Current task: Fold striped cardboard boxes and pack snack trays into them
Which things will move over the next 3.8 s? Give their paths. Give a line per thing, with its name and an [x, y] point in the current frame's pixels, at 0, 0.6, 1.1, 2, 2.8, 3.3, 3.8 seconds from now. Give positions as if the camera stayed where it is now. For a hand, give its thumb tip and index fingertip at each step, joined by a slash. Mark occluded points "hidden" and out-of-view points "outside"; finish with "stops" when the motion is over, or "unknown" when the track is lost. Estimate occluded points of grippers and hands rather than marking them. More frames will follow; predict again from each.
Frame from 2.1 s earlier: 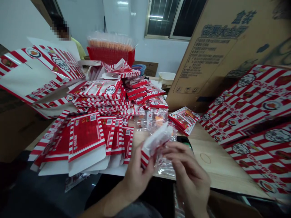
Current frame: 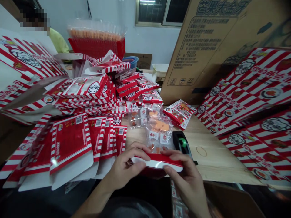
red-and-white striped snack box: [156, 163] [154, 170] [153, 169] [163, 175] [169, 183] [179, 133] [184, 108]
left hand: [145, 162]/[149, 161] [143, 178]/[144, 177] [140, 172]/[145, 174] [151, 177]/[154, 176] [167, 198]/[170, 193] outside/[180, 215] [60, 155]/[60, 144]
right hand: [167, 165]/[171, 164] [171, 183]/[170, 179] [194, 164]/[191, 158] unknown

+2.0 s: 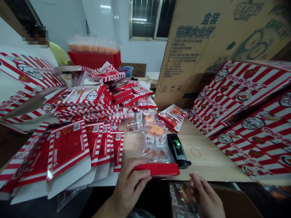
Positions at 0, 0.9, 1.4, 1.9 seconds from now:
red-and-white striped snack box: [156, 170] [162, 177] [170, 133] [174, 111]
left hand: [145, 173]/[148, 173] [158, 189]/[162, 185] [160, 207]/[170, 203] [58, 159]/[58, 149]

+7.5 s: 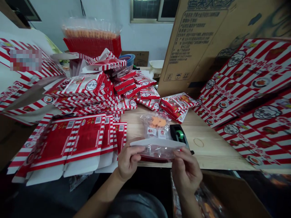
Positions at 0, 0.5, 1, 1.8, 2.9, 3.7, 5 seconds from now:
red-and-white striped snack box: [157, 151] [153, 151] [156, 154] [149, 156] [153, 153] [155, 160] [154, 159]
left hand: [137, 157]/[142, 149] [136, 143]/[140, 131] [141, 155]/[149, 161] [138, 158]/[146, 154] [138, 159]/[144, 155] [142, 163]/[144, 159] [145, 160]/[145, 160]
right hand: [175, 160]/[174, 156] [173, 148]/[174, 147] [168, 165]/[165, 164] [167, 164]/[165, 161] [171, 158]/[169, 157] [190, 146]/[190, 149] [163, 170]/[158, 183]

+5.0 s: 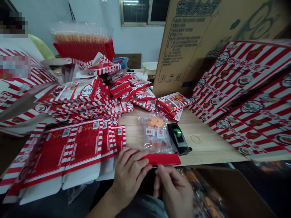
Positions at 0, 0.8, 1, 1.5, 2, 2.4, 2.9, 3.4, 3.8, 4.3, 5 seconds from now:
red-and-white striped snack box: [157, 160] [155, 159] [156, 158] [154, 159] [156, 160] [155, 162] [154, 161] [155, 163] [156, 163] [143, 154] [145, 160]
left hand: [149, 162]/[149, 162] [143, 164]/[155, 168] [144, 164]/[156, 167] [150, 163]/[153, 167] [147, 153]/[151, 156] [147, 154]/[152, 157] [149, 155]/[152, 156] [147, 156]/[152, 158] [153, 166]/[153, 160] [127, 162]/[132, 161] [136, 162]/[140, 161]
right hand: [167, 171]/[163, 183] [168, 184]/[165, 172] [167, 173]/[184, 151] [157, 171]/[177, 150] [170, 171]/[182, 157] [169, 161]/[177, 167] [186, 171]/[185, 170] [177, 173]/[172, 166] [188, 175]/[184, 171] [200, 163]/[191, 160] [199, 148]/[194, 144]

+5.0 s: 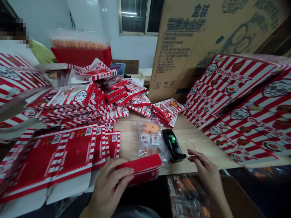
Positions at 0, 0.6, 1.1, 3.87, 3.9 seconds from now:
red-and-white striped snack box: [138, 168] [122, 152] [119, 151] [165, 107] [165, 107]
left hand: [126, 172]/[131, 171] [105, 155]/[106, 152] [107, 164]/[110, 160] outside outside
right hand: [192, 155]/[187, 151] [185, 160]/[184, 163] [193, 168]/[193, 171] [148, 154]/[150, 146] [148, 153]/[149, 146]

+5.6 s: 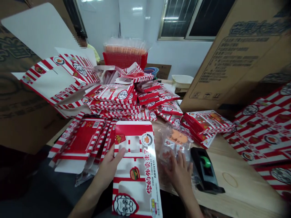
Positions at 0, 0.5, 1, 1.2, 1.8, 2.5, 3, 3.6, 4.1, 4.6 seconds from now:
red-and-white striped snack box: [135, 170] [134, 167] [149, 193] [156, 204] [148, 194] [140, 200] [148, 207] [154, 213] [155, 208] [152, 202]
clear wrapped snack tray: [176, 148] [208, 143] [194, 150] [194, 161] [176, 154] [180, 142] [172, 134] [168, 146] [174, 147] [153, 201]
left hand: [126, 145]/[125, 140] [120, 145]/[119, 143] [138, 168]/[141, 147] [145, 176]/[150, 157] [143, 161]/[142, 144] [134, 150]/[138, 143] [139, 154]/[136, 159] [146, 168]/[140, 175] [146, 164]/[141, 166] [144, 162]/[140, 164]
right hand: [166, 161]/[170, 150] [237, 167]/[232, 163] [220, 147]/[213, 145] [214, 150]/[209, 147] [200, 144]/[192, 134] [267, 154]/[203, 128] [177, 146]/[174, 138] [180, 163]/[176, 157] [191, 130]/[192, 120] [170, 185]/[163, 188]

